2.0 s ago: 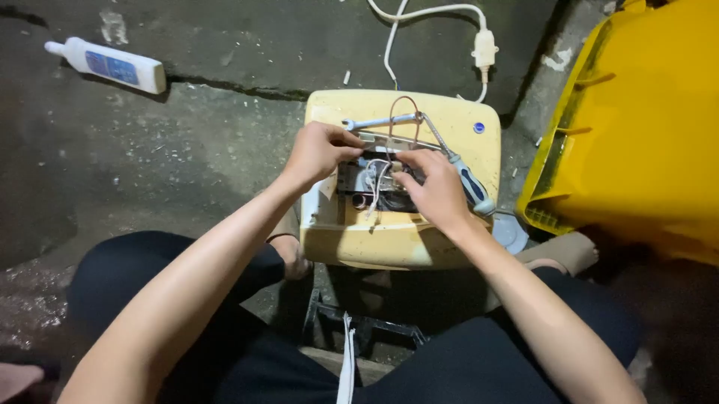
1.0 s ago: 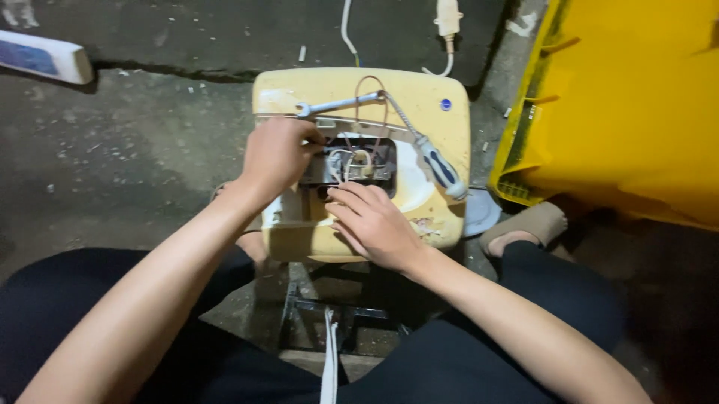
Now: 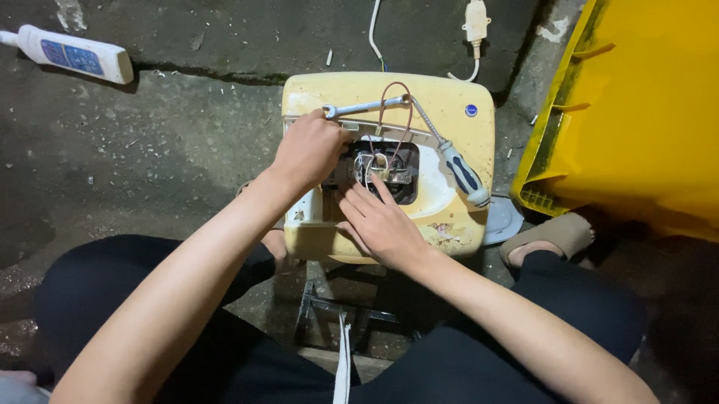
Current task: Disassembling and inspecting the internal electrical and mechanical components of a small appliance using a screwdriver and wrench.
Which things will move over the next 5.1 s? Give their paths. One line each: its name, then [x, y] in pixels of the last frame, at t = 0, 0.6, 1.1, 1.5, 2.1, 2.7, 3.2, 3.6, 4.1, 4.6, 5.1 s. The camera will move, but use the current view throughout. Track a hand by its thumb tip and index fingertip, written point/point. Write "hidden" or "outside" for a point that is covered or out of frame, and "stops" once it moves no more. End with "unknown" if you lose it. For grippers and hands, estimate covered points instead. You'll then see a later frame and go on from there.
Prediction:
metal thermostat assembly with wires: [347, 169] [347, 169] [353, 171] [358, 179] [356, 179] [348, 172] stops
left hand: [340, 145]/[337, 147] [339, 141]/[340, 142] [342, 149]/[343, 141] [373, 157]/[371, 146] [394, 143]/[395, 132] [362, 137]/[366, 124] [365, 140]/[369, 124] [355, 145]/[358, 138] [340, 142]/[348, 143] [335, 135]/[345, 149] [335, 135]/[341, 149]
right hand: [336, 224]/[341, 203] [339, 225]/[341, 206] [402, 173]/[406, 167] [396, 180]/[396, 166] [432, 160]/[434, 143] [403, 168]/[412, 125] [408, 159]/[412, 131] [395, 148]/[398, 135] [388, 154]/[386, 141] [392, 158]/[387, 147] [387, 158]/[383, 149]

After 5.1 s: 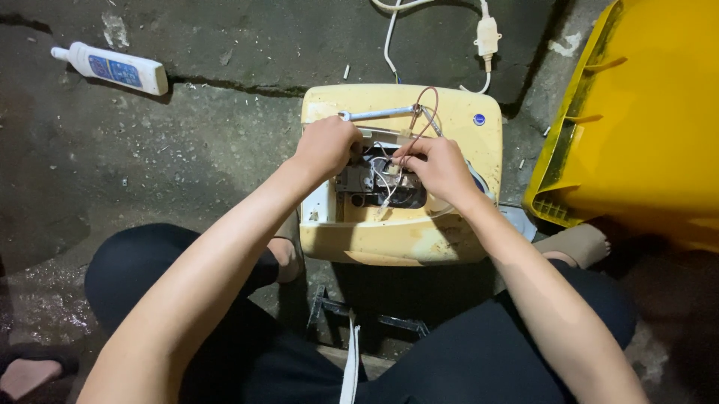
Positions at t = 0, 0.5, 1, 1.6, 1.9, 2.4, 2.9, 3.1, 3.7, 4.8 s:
metal thermostat assembly with wires: [357, 177] [359, 177] [360, 178] [360, 176] [362, 178] [380, 174] [416, 164] [431, 162] [461, 195] [456, 190]
left hand: [349, 142]/[354, 154] [346, 185]/[356, 157] [345, 197]/[354, 154] [343, 192]/[355, 152] [345, 200]/[358, 150] [359, 198]/[375, 140] [405, 187]/[416, 129] [430, 192]/[430, 123] [457, 172]/[455, 156] [451, 171]/[443, 168]
right hand: [397, 162]/[394, 154] [396, 162]/[392, 155] [398, 161]/[394, 153] [402, 156]/[396, 146] [401, 163]/[399, 151] [421, 153]/[422, 142] [488, 141]/[464, 135] [449, 194]/[448, 178] [454, 200]/[455, 190] [442, 197]/[451, 186]

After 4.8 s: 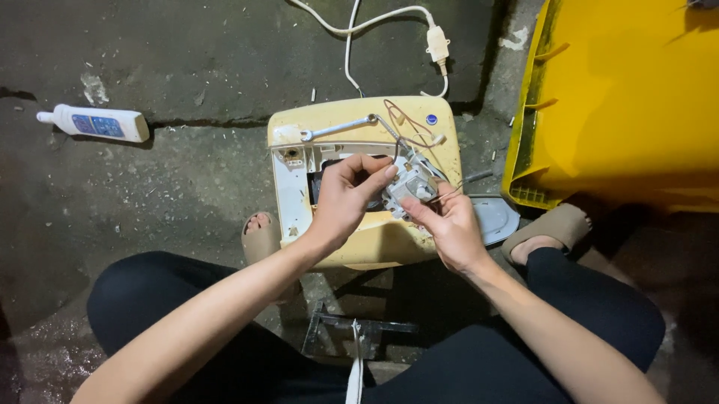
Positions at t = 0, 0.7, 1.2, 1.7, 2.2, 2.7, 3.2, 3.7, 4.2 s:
silver combination wrench: [338, 128] [338, 128] [338, 128] [338, 128] [338, 128] [347, 125] [357, 140] [369, 165] [366, 162]
metal thermostat assembly with wires: [409, 186] [413, 204] [416, 220] [414, 219] [408, 216] [436, 166] [437, 170] [445, 163] [447, 159]
left hand: [400, 169]/[395, 168] [388, 188]/[392, 176] [389, 204]/[390, 196] [389, 204]/[388, 199] [383, 204]/[380, 198] [331, 148]/[328, 126] [346, 158]/[344, 147] [358, 171]/[354, 167] [345, 179]/[347, 173]
right hand: [396, 194]/[405, 183] [403, 215]/[408, 207] [404, 236]/[415, 232] [407, 235]/[404, 212] [394, 230]/[407, 223] [434, 174]/[431, 150] [438, 176]/[431, 148] [443, 173]/[439, 149] [442, 169]/[439, 142]

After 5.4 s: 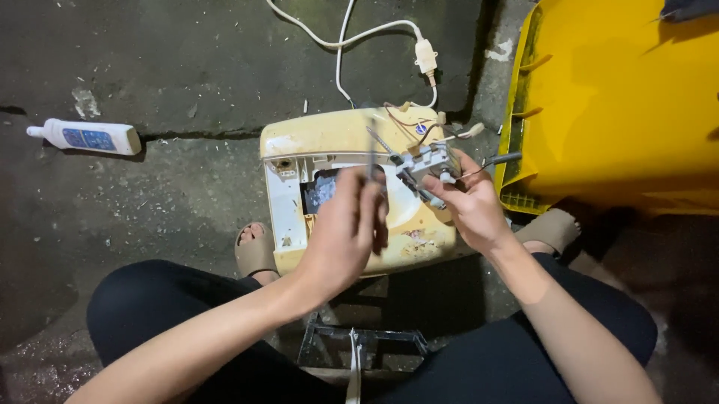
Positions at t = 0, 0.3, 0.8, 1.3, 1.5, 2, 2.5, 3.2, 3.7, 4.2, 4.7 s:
silver combination wrench: [372, 157] [371, 154] [365, 151] [373, 155] [376, 156] [369, 153] [361, 143] [309, 83] [290, 86] [323, 123] [320, 138]
metal thermostat assembly with wires: [426, 169] [429, 171] [426, 172] [428, 172] [427, 171] [427, 173] [400, 186] [332, 131] [308, 132] [342, 154] [346, 161]
left hand: [376, 192]/[384, 187] [374, 193]/[388, 188] [372, 189]/[384, 185] [380, 202]/[388, 192] [376, 192]/[389, 190] [361, 166]/[362, 192] [358, 162]/[365, 181] [317, 119]/[322, 120] [291, 108]/[301, 120] [330, 135]/[333, 147] [337, 149]/[331, 156]
right hand: [417, 181]/[426, 152] [420, 180]/[427, 151] [419, 182]/[427, 153] [420, 179]/[428, 150] [420, 179]/[427, 150] [427, 180]/[428, 162] [396, 207]/[400, 181] [314, 224]/[317, 181] [409, 132]/[400, 77] [413, 134]/[406, 111] [430, 109]/[421, 103]

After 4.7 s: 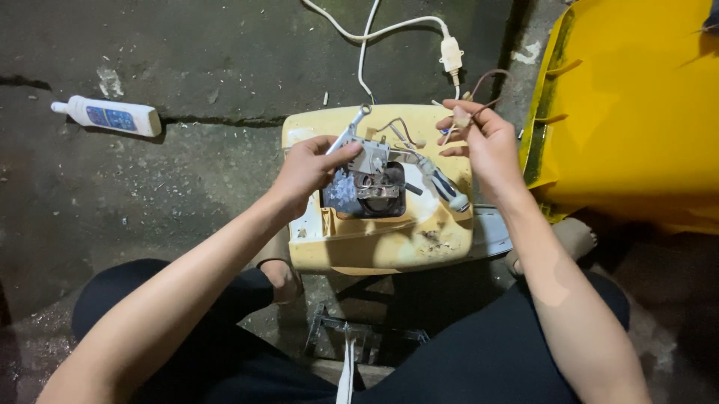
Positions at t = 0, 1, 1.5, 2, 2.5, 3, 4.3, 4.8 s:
silver combination wrench: [346, 134] [339, 141] [371, 107] [351, 114] [326, 127] [330, 142] [302, 150] [313, 151]
metal thermostat assembly with wires: [368, 157] [356, 174] [362, 170] [356, 174] [360, 174] [358, 173] [340, 188] [342, 190]
left hand: [362, 145]/[354, 151] [339, 150]/[338, 170] [384, 162]/[362, 155] [357, 167]/[341, 155] [353, 167]/[331, 165] [349, 169]/[331, 179] [331, 181]/[307, 183] [334, 185]/[314, 186]
right hand: [458, 110]/[449, 104] [420, 125]/[417, 119] [405, 114]/[403, 107] [400, 119]/[398, 111] [399, 156]/[391, 149] [392, 164]/[386, 156] [372, 175]/[366, 171] [374, 175]/[368, 171]

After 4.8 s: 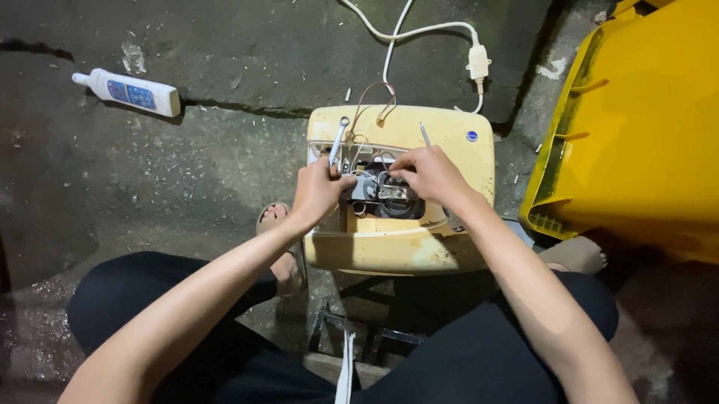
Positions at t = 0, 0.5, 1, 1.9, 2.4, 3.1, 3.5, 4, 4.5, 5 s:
silver combination wrench: [336, 146] [334, 147] [333, 146] [332, 147] [336, 147] [338, 146] [366, 150] [386, 172] [388, 185] [384, 181]
left hand: [354, 182]/[334, 181] [351, 183]/[331, 182] [352, 181]/[330, 180] [352, 182]/[328, 180] [354, 188]/[332, 184] [352, 186]/[334, 183] [375, 173]/[358, 192] [381, 196]/[371, 209] [380, 209]/[371, 214] [374, 203]/[364, 208]
right hand: [396, 175]/[390, 171] [397, 173]/[390, 169] [395, 175]/[391, 170] [406, 179]/[394, 172] [403, 180]/[393, 177] [404, 180]/[394, 178] [400, 182]/[396, 168] [411, 182]/[401, 175] stops

